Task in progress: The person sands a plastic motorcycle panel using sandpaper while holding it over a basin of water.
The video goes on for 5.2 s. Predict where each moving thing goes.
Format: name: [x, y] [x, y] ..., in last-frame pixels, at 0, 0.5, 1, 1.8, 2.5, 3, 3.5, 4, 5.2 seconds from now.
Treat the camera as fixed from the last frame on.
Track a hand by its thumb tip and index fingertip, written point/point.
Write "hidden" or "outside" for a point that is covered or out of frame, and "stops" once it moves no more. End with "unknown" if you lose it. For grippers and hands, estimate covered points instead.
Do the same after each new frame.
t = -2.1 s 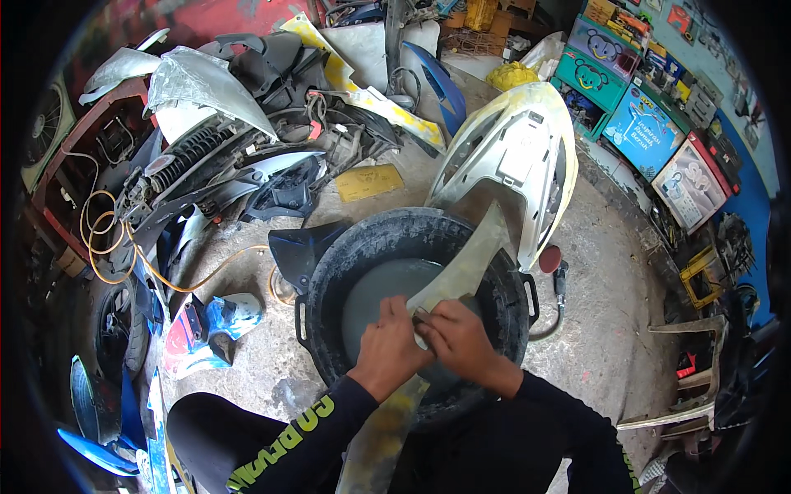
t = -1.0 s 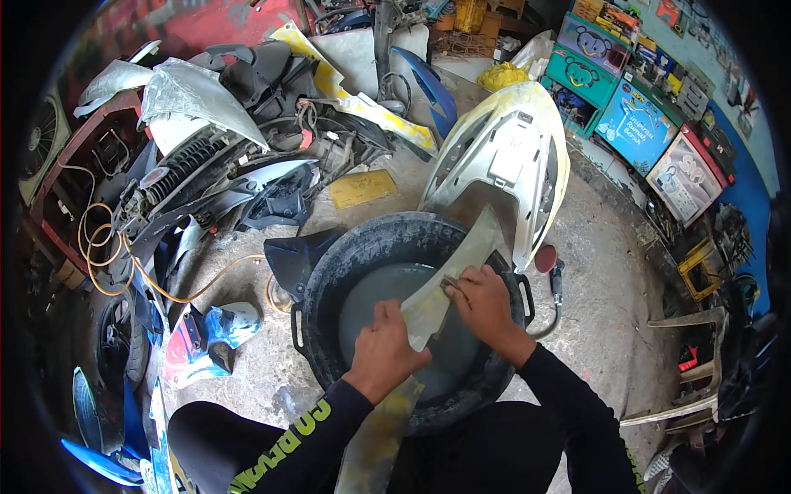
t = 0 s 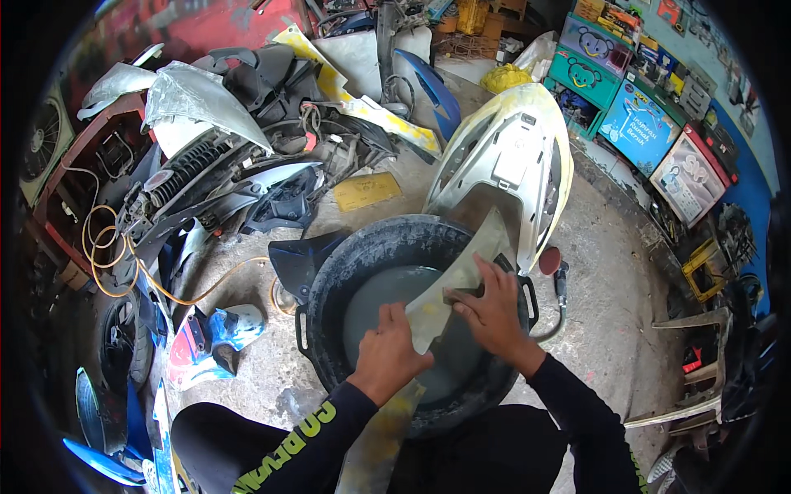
small folded piece of sandpaper: [455, 294] [452, 292] [455, 291] [456, 293] [457, 295] [451, 301] [453, 301] [443, 319] [437, 314]
right hand: [446, 323]/[438, 308] [447, 315]/[442, 297] [445, 315]/[438, 300] [445, 320]/[435, 302] [450, 307]/[443, 291] [442, 318]/[436, 299] [450, 313]/[443, 296] [438, 325]/[431, 309] [444, 321]/[435, 304]

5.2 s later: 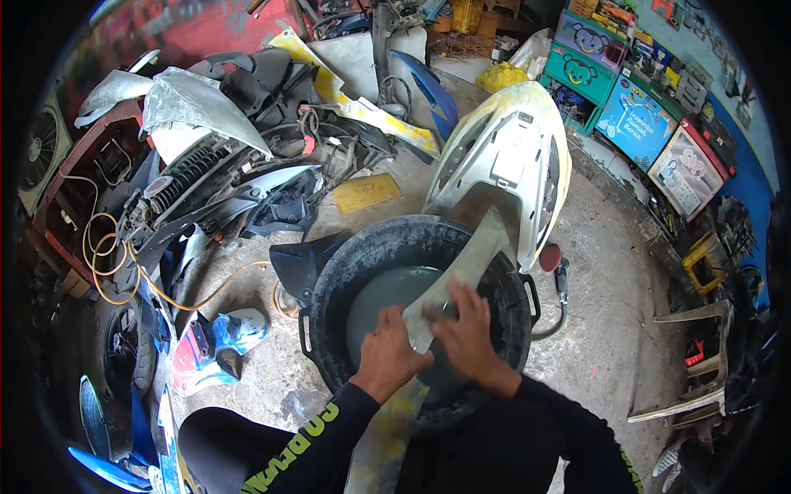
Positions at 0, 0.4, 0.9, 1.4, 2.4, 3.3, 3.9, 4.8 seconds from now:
long grey plastic motorcycle panel with yellow patches: [418, 321] [418, 326] [410, 322] [400, 329] [401, 325] [400, 309] [386, 327] [377, 303]
small folded piece of sandpaper: [436, 312] [450, 305] [431, 320] [465, 288] [457, 286] [387, 331] [392, 310] [389, 289]
left hand: [426, 353]/[398, 309] [427, 355]/[398, 312] [423, 347]/[392, 305] [383, 313]/[385, 312] [388, 347]/[395, 311] [418, 363]/[398, 342] [403, 349]/[395, 339] [360, 317]/[372, 315]
right hand: [443, 319]/[434, 303] [442, 322]/[435, 307] [441, 324]/[431, 310] [471, 285]/[474, 280] [462, 295]/[452, 289] [403, 345]/[395, 326] [406, 322]/[399, 308] [396, 308]/[388, 293]

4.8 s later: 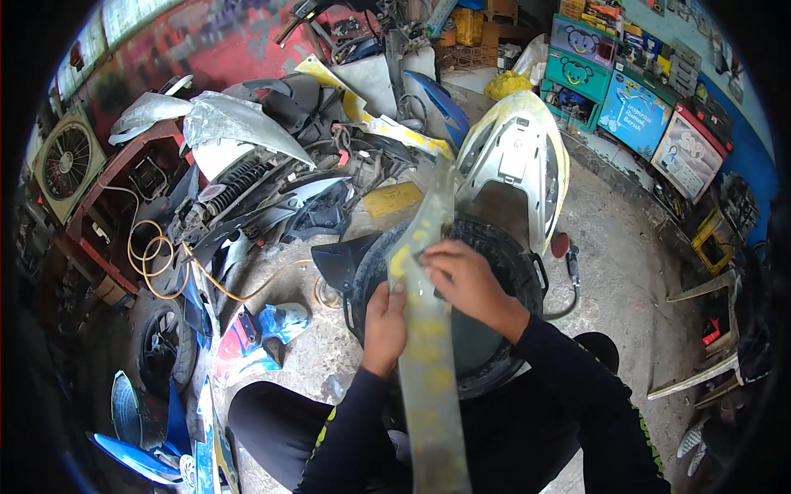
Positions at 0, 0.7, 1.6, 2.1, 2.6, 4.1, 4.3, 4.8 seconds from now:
long grey plastic motorcycle panel with yellow patches: [414, 272] [429, 212] [417, 278] [393, 279] [391, 291] [402, 289] stops
small folded piece of sandpaper: [423, 258] [455, 203] [456, 266] [432, 279] [429, 289] [449, 275] [453, 270] [456, 274]
left hand: [401, 282]/[410, 282] [465, 233]/[457, 222] [451, 280]/[450, 269] [405, 276]/[409, 270] [409, 278]/[418, 271] [425, 277]/[428, 272] [428, 283]/[430, 275] [434, 282]/[432, 275]
right hand: [429, 273]/[422, 262] [452, 210]/[460, 205] [467, 274]/[461, 266] [448, 297]/[436, 281] [447, 299]/[435, 285] [456, 288]/[449, 272] [457, 287]/[451, 271] [459, 294]/[454, 274]

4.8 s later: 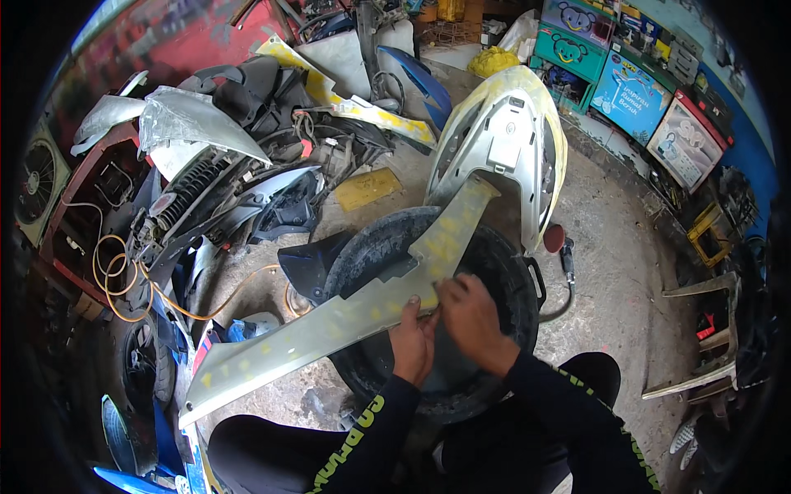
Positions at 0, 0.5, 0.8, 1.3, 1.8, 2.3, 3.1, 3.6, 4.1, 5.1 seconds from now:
small folded piece of sandpaper: [439, 287] [438, 289] [424, 301] [429, 303] [428, 302] [430, 296] [430, 305] [429, 302] stops
left hand: [413, 296]/[410, 286] [411, 296]/[410, 284] [408, 293]/[409, 283] [409, 299]/[410, 287] [410, 301]/[412, 289] [407, 295]/[415, 283] [411, 295]/[415, 284] [411, 292]/[412, 281] [410, 292]/[414, 282] [414, 310]/[428, 299]

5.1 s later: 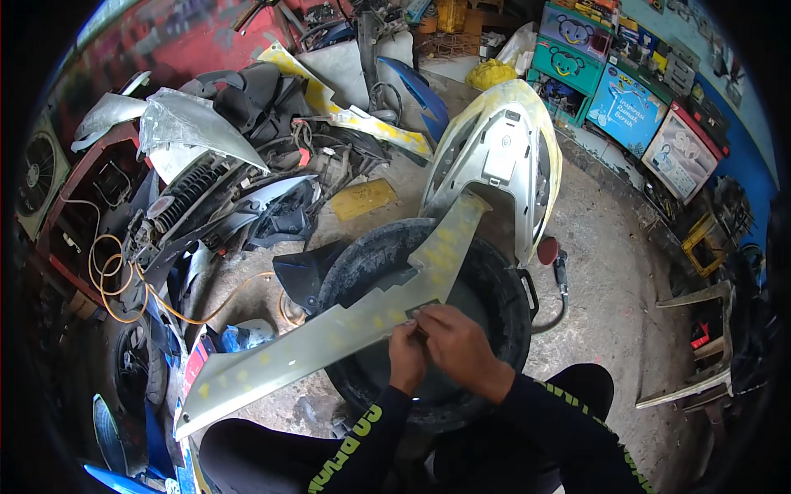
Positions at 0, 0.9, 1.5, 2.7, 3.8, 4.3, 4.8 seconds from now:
small folded piece of sandpaper: [420, 310] [431, 303] [421, 315] [435, 299] [434, 302] [440, 293] [440, 288]
left hand: [410, 319]/[424, 309] [398, 311]/[405, 301] [407, 315]/[411, 307] [411, 314]/[416, 308] [404, 309]/[410, 298] stops
right hand: [439, 324]/[431, 308] [437, 318]/[429, 305] [435, 320]/[431, 310] [438, 316]/[433, 307] [448, 304]/[441, 294] stops

